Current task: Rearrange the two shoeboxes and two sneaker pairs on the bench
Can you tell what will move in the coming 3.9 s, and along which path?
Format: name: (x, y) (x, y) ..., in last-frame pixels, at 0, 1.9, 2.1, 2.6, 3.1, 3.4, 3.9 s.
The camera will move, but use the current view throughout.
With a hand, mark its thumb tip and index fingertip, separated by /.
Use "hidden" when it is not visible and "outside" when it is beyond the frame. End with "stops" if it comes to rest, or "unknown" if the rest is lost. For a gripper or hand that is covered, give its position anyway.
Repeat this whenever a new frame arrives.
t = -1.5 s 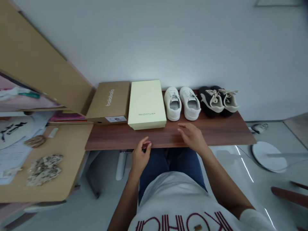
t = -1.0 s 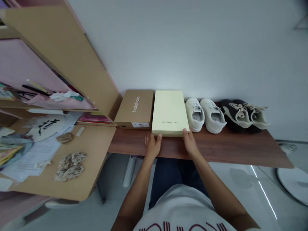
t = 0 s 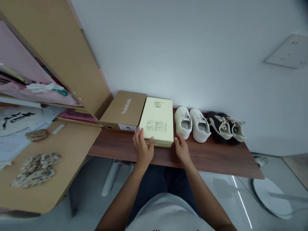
brown shoebox: (124, 111) (124, 111) (124, 111) (124, 111) (121, 104) (128, 112) (129, 114)
pale yellow shoebox: (157, 121) (164, 120) stops
black sneaker with cream laces: (218, 127) (225, 127) (226, 128) (226, 133) stops
black sneaker with cream laces: (233, 128) (237, 131) (239, 131) stops
left hand: (153, 139)/(144, 130) (227, 132)/(228, 133) unknown
right hand: (176, 138)/(175, 133) (250, 141)/(249, 141) (254, 145)/(253, 145) (184, 143)/(183, 136) (128, 123)/(133, 119) (143, 126)/(135, 127) (150, 142)/(156, 127)

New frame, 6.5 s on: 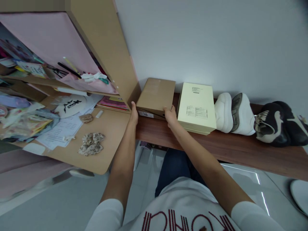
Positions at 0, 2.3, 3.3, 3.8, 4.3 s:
left hand: (131, 101)/(140, 100) (144, 100)/(148, 100) (136, 99)/(135, 94) (138, 102)/(137, 97) (138, 96)/(132, 90)
right hand: (165, 107)/(169, 104) (167, 92)/(159, 98) unknown

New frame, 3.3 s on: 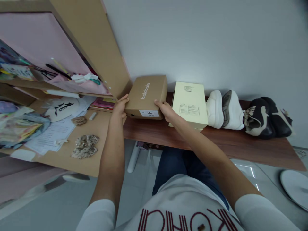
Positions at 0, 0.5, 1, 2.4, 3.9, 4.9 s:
pale yellow shoebox: (190, 105) (190, 105) (190, 105) (190, 102) (191, 98) (183, 103)
left hand: (129, 100)/(128, 95) (132, 103)/(130, 98) (131, 96)/(125, 91) (172, 109)/(168, 105) (177, 108)/(177, 109) (167, 99)/(170, 104)

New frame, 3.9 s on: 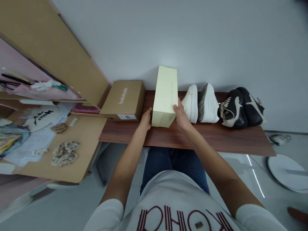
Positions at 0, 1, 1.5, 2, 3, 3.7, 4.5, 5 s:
pale yellow shoebox: (166, 96) (158, 102) (157, 102) (157, 102) (154, 101) stops
white sneaker: (191, 104) (191, 104) (191, 104) (191, 104) (190, 104) (190, 101) (180, 101) (180, 102)
white sneaker: (208, 104) (208, 104) (208, 104) (208, 104) (209, 105) (207, 102) (199, 102) (197, 103)
left hand: (153, 107)/(155, 108) (139, 100)/(145, 104) (143, 103)/(144, 105) (147, 102)/(142, 99) (188, 116)/(183, 109) (193, 114)/(189, 109) (185, 114)/(185, 111) (187, 113)/(186, 111)
right hand: (174, 104)/(176, 95) (171, 111)/(166, 112) (168, 113)/(166, 112) (173, 110)/(174, 106) (212, 115)/(212, 109) (206, 115)/(207, 109) (198, 117)/(198, 113) (197, 117)/(196, 114)

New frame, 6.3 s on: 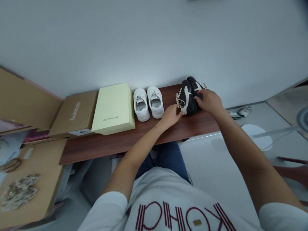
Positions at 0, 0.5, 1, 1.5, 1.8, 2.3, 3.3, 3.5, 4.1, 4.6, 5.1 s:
black sneaker with cream laces: (185, 98) (186, 97) (178, 96) (174, 94) (174, 94) (174, 94) (172, 98) (172, 98) (172, 98) (173, 97) (182, 96)
black sneaker with cream laces: (197, 90) (199, 93) (195, 91) (187, 92) (186, 92) (186, 92) (186, 95) (186, 95) (186, 95) (188, 93) (200, 94)
left hand: (182, 114)/(179, 107) (189, 112)/(187, 112) (186, 109)/(185, 108) (182, 107)/(182, 105) (181, 107)/(181, 105) (182, 107)/(181, 103) (161, 143)/(165, 145) (154, 157)/(154, 165) (166, 165)/(171, 159) (183, 104)/(180, 102) (182, 113)/(175, 107)
right hand: (196, 98)/(197, 95) (200, 106)/(203, 106) (195, 108)/(196, 103) (188, 107)/(189, 102) (187, 107)/(188, 103) (187, 105)/(187, 99) (187, 135)/(185, 133) (181, 146)/(179, 142) (177, 150)/(175, 144) (189, 101)/(195, 98) (211, 102)/(215, 101)

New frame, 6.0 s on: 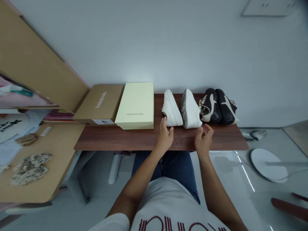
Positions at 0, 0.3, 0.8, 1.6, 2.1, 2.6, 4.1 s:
brown shoebox: (100, 104) (100, 104) (100, 104) (100, 104) (92, 101) (110, 111) (109, 105)
pale yellow shoebox: (136, 105) (136, 105) (137, 106) (147, 110) stops
left hand: (172, 129)/(167, 119) (122, 127)/(121, 125) (149, 130)/(140, 114) (91, 130)/(88, 125) (62, 110)/(60, 101) (75, 121)/(78, 119) (76, 109)/(84, 109)
right hand: (199, 128)/(203, 127) (153, 123)/(158, 115) (158, 122)/(155, 120) (125, 137)/(126, 122) (111, 119)/(114, 118) (114, 117)/(123, 112) (116, 107)/(129, 100)

